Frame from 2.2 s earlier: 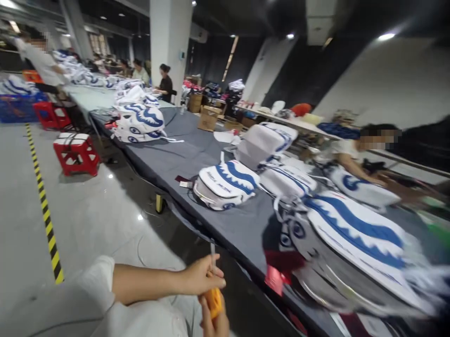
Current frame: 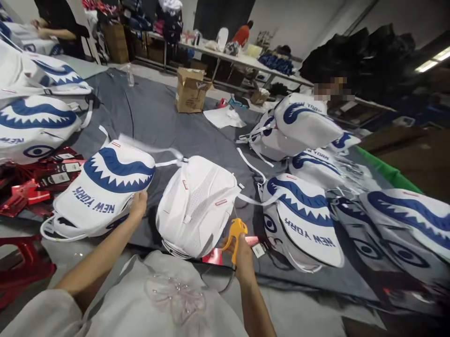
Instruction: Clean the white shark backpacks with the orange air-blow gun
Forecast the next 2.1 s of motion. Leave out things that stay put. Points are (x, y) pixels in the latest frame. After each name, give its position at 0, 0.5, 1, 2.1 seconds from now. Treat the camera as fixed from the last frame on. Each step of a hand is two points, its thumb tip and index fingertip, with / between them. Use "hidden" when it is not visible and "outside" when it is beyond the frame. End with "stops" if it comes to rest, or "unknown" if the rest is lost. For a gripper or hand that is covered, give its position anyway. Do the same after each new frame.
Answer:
orange air-blow gun: (236, 234) (244, 231) (222, 202) (209, 227)
white shark backpack: (197, 206) (202, 204) (203, 208) (202, 196)
left hand: (153, 197)/(151, 193) (179, 221)/(170, 205) (188, 223)/(186, 208) (173, 211)/(174, 207)
right hand: (242, 232)/(230, 235) (251, 231)/(241, 241) (225, 199)/(227, 207) (212, 214)/(220, 222)

